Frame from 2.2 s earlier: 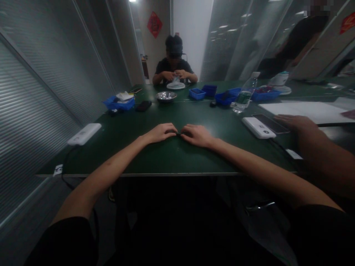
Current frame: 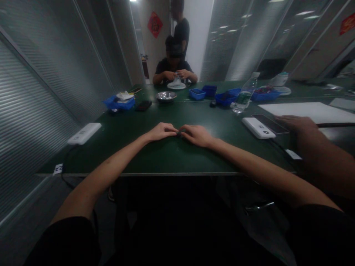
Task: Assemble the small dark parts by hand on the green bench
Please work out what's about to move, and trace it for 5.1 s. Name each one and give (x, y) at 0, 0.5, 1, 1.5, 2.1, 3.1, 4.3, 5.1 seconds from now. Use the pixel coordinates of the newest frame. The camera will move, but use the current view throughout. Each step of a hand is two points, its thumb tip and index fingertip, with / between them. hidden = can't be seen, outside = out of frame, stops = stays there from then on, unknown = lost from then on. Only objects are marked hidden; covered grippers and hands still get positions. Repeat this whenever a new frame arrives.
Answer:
small black part: (178, 133) (143, 117) hidden hidden hidden hidden hidden hidden
left hand: (176, 135)/(179, 133) (143, 119)/(144, 117) (132, 119)/(130, 119) (129, 120)/(128, 119) (126, 120)/(126, 118) (171, 132)/(175, 130) (174, 134)/(179, 130) (124, 119)/(124, 116)

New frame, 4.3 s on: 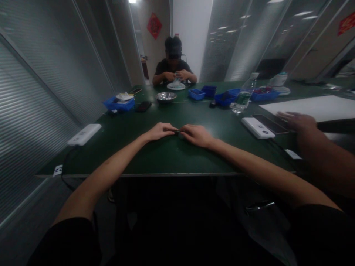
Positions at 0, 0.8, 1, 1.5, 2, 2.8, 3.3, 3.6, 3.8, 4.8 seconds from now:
left hand: (174, 134)/(179, 131) (124, 120)/(123, 117) (124, 121)/(122, 119) (122, 120)/(121, 119) (136, 120)/(138, 119) (175, 135)/(179, 129) (175, 135)/(180, 126) (170, 132)/(174, 123) (170, 132)/(174, 127) (127, 123)/(126, 120)

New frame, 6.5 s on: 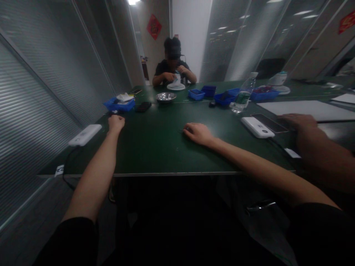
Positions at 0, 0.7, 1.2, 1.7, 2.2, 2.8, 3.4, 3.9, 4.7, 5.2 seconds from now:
small black part: hidden hidden hidden hidden hidden hidden hidden (135, 121) (172, 132) (175, 133)
left hand: (124, 121)/(124, 120) (121, 120)/(124, 117) (123, 121)/(126, 118) (123, 122)/(126, 117) (123, 121)/(126, 117) (124, 121)/(127, 118) (124, 120)/(127, 117) (137, 123)/(136, 120) (171, 133)/(173, 130) (172, 133)/(175, 132)

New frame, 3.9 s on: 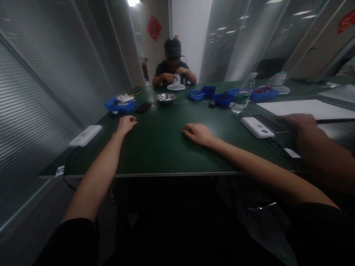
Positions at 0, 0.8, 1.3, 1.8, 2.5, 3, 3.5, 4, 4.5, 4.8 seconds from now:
small black part: (135, 121) (172, 133) (175, 133) (175, 133) (176, 132) (130, 120) hidden hidden hidden hidden
left hand: (137, 123)/(137, 120) (171, 133)/(173, 130) (172, 133)/(175, 132) (173, 135)/(178, 129) (174, 134)/(178, 131) (131, 124)/(129, 121) (119, 125)/(120, 123) (122, 119)/(126, 117) (123, 121)/(126, 119) (127, 121)/(126, 120)

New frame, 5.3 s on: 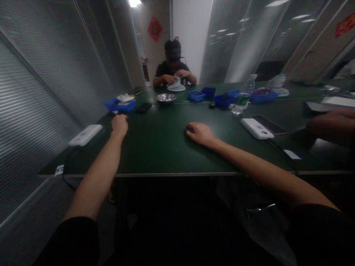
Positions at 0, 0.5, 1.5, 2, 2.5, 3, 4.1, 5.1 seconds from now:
small dark grey piece: (189, 129) (184, 131) (182, 133) (181, 132) (182, 134) (182, 132) (188, 130) (188, 130)
small black part: hidden (166, 127) (174, 132) (177, 133) (172, 131) (177, 132) (145, 121) hidden
left hand: (126, 122)/(128, 120) (165, 128)/(168, 122) (173, 133)/(178, 124) (176, 135)/(182, 127) (170, 132)/(176, 123) (176, 135)/(182, 126) (144, 124)/(147, 120) (122, 122)/(126, 119)
right hand: (187, 132)/(186, 128) (185, 136)/(181, 131) (184, 137)/(180, 133) (182, 137)/(179, 131) (184, 137)/(181, 133) (183, 137)/(180, 132) (187, 132)/(186, 129) (186, 133)/(186, 130)

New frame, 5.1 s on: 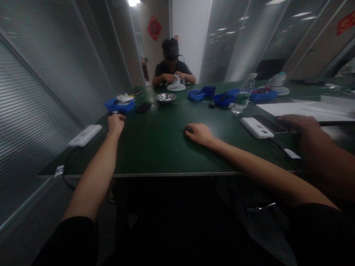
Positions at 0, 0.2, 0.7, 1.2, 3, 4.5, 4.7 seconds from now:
small dark grey piece: (187, 130) (188, 130) (188, 129) (187, 130) hidden (180, 134) (180, 133)
left hand: (122, 123)/(125, 119) (122, 122)/(125, 119) (122, 122)/(122, 118) (127, 122)/(126, 122) (192, 135)/(199, 132) (174, 134)/(178, 133) (175, 136)/(179, 131)
right hand: (186, 132)/(186, 129) (186, 132)/(186, 129) (186, 132)/(186, 129) (186, 132)/(186, 129) (183, 136)/(181, 132) stops

